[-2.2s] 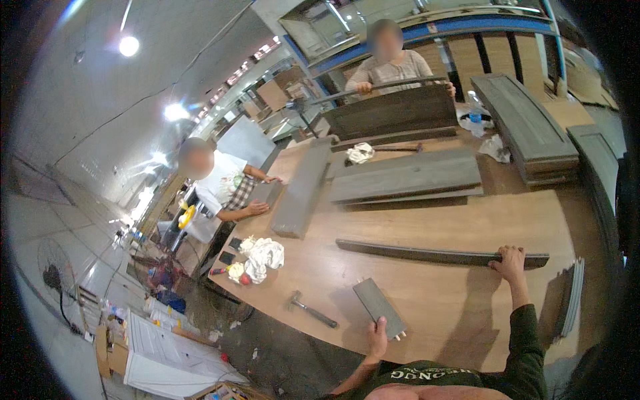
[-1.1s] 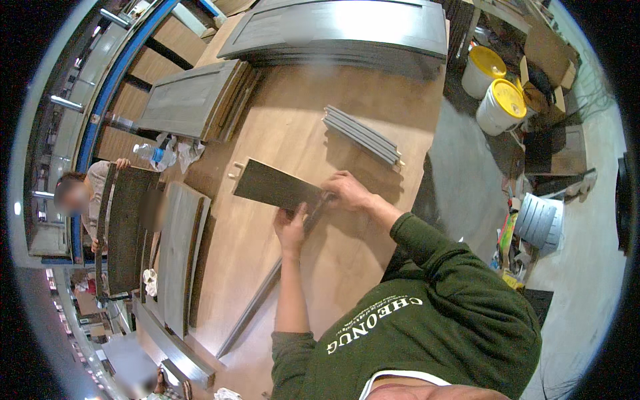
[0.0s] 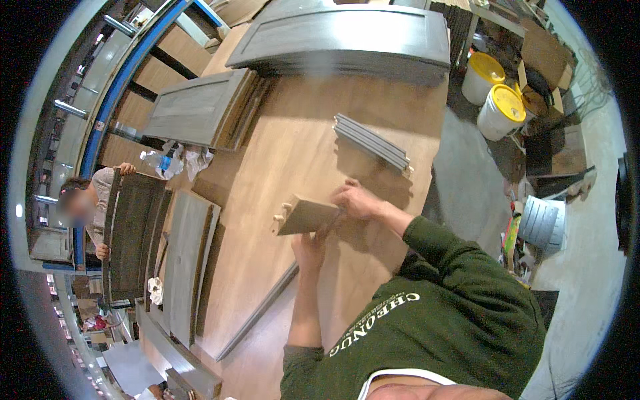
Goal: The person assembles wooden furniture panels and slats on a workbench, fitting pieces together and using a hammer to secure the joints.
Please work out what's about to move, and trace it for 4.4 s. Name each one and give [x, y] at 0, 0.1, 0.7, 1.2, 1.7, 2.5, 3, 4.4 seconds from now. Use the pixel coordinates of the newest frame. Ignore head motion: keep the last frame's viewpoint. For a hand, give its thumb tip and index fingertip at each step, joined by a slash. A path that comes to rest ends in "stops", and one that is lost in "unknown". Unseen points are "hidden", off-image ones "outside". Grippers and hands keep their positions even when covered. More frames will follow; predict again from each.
short grey wooden rail with dowels: [306, 216] [301, 225] [227, 282] [208, 228] [315, 196] [311, 176] [319, 173] [237, 253]
long grey grooved wooden stile: [285, 280] [283, 284] [297, 274] [297, 274] [297, 274] [285, 306] [293, 290] hidden
left hand: [322, 229]/[313, 220] [322, 232]/[312, 223] [235, 291]/[214, 278] [218, 236]/[211, 231] [320, 201]/[312, 191] [305, 300]/[295, 302] [304, 293]/[292, 290] [242, 255]/[229, 248]
right hand: [344, 211]/[333, 205] [344, 213]/[333, 207] [315, 229]/[302, 206] [379, 223]/[380, 211] [375, 217]/[374, 199] [317, 203]/[311, 156] [321, 199]/[316, 153] [320, 232]/[318, 211]

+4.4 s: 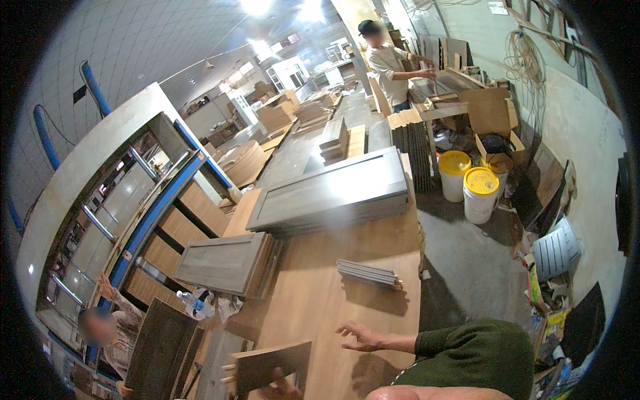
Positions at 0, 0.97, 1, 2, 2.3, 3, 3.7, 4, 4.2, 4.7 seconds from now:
short grey wooden rail with dowels: [272, 365] [327, 327] [325, 318] [330, 305] [326, 310] [312, 280] [318, 284] [320, 276] [307, 285] [301, 283]
long grey grooved wooden stile: hidden outside outside [309, 375] [309, 375] [309, 375] [309, 375] [309, 375] [309, 375] hidden
wide thin grey wooden panel: [213, 365] [213, 365] [213, 365] [212, 386] [214, 374] [271, 380] [284, 361] [291, 351] [287, 356] [296, 358]
left hand: [277, 365]/[265, 362] outside outside outside/[226, 399] [238, 395]/[230, 391] outside outside/[271, 382] [277, 397]/[271, 375] outside/[258, 382] [272, 396]/[269, 379]
right hand: [341, 347]/[337, 332] [326, 351]/[324, 325] [324, 346]/[321, 319] [340, 330]/[336, 307] [337, 330]/[336, 308] [317, 300]/[313, 264] [311, 287]/[297, 270] [315, 284]/[303, 268] [301, 292]/[297, 278] [294, 289]/[293, 274]

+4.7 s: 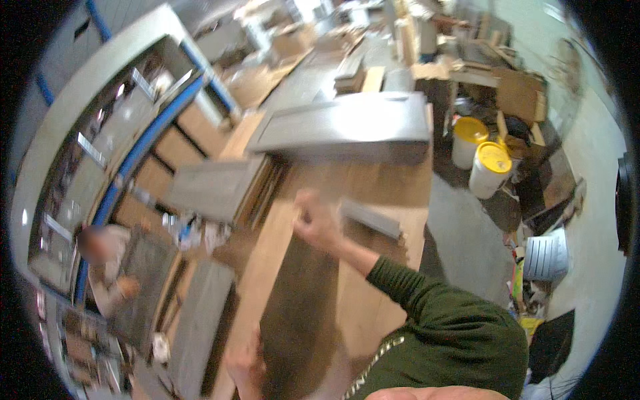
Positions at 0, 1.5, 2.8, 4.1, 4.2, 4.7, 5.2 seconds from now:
short grey wooden rail with dowels: [306, 216] [321, 213] [321, 198] stops
wide thin grey wooden panel: [297, 315] [280, 318] [280, 331] outside outside outside outside
left hand: [256, 344]/[256, 326] [251, 372]/[231, 370] outside outside outside outside outside
right hand: [297, 221]/[299, 204] [299, 201]/[306, 175] [302, 185]/[305, 173] [248, 393]/[236, 385] [245, 397]/[233, 390] stops

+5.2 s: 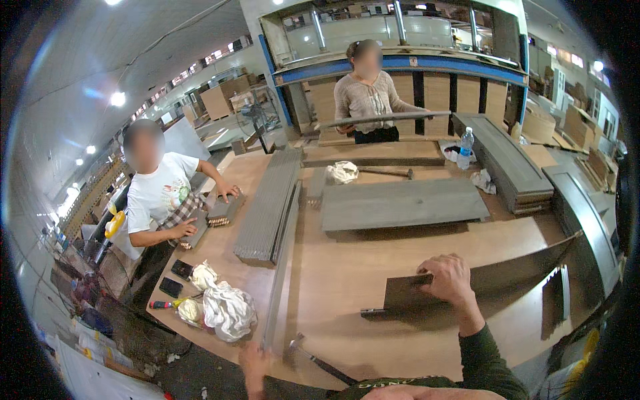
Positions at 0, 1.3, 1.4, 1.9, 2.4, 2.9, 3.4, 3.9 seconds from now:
wide thin grey wooden panel: [478, 284] [490, 286] [491, 286] [484, 281] [478, 281] [475, 280] [489, 281] [498, 280]
long grey grooved wooden stile: [282, 262] [306, 261] [314, 285] [337, 295] [327, 309] [328, 314] [353, 296] [369, 267]
left hand: [270, 351]/[259, 348] [311, 345]/[308, 326] [313, 347]/[312, 328] [324, 355]/[322, 330] [322, 359]/[317, 331] [323, 360]/[318, 333] [343, 351]/[343, 324] [361, 330]/[363, 301]
right hand: [423, 284]/[424, 273] [410, 290]/[417, 274] [410, 289]/[418, 273] [417, 287]/[420, 271] [414, 287]/[421, 271] stops

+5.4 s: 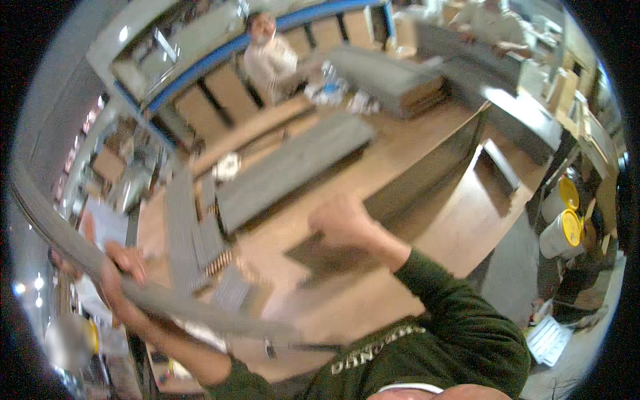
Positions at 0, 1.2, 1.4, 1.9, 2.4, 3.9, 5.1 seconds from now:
wide thin grey wooden panel: [402, 198] [398, 197] [398, 196] [400, 193] [391, 188] [408, 199] [371, 211]
long grey grooved wooden stile: [125, 285] [102, 205] [134, 166] [97, 207] [107, 240] [215, 129] [298, 214]
left hand: [109, 255]/[98, 230] [250, 260]/[230, 259] [264, 244]/[243, 250] [253, 257]/[223, 261] [251, 260]/[223, 262] [253, 226]/[218, 214] [240, 314]/[228, 309]
right hand: [326, 239]/[321, 226] [312, 254]/[308, 237] [317, 248]/[313, 231] [309, 243]/[304, 229] [304, 246]/[305, 234] [335, 236]/[339, 233] [327, 245]/[323, 238]

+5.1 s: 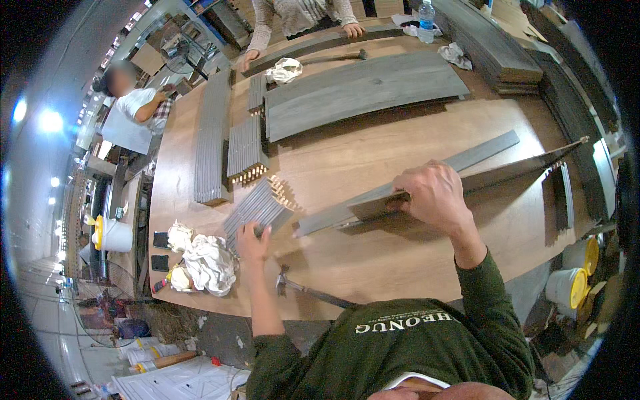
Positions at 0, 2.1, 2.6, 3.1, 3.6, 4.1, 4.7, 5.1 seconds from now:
wide thin grey wooden panel: [465, 186] [451, 182] [453, 177] [449, 177] [446, 177] [452, 176] [453, 176] [446, 181]
short grey wooden rail with dowels: [268, 226] [300, 198] [297, 195] [309, 207] [299, 204] [311, 208] [304, 208] [321, 207]
left hand: [267, 232]/[256, 223] [309, 199]/[300, 194] [325, 200]/[300, 184] [324, 213]/[311, 201] [303, 216]/[300, 204] [311, 216]/[307, 208] [306, 217]/[303, 210] [319, 218]/[312, 210]
right hand: [403, 199]/[402, 190] [373, 193]/[375, 182] [374, 192]/[380, 182] [371, 195]/[378, 181] [376, 190]/[380, 182] [376, 191]/[375, 180] [370, 191]/[372, 172] [375, 191]/[378, 173]

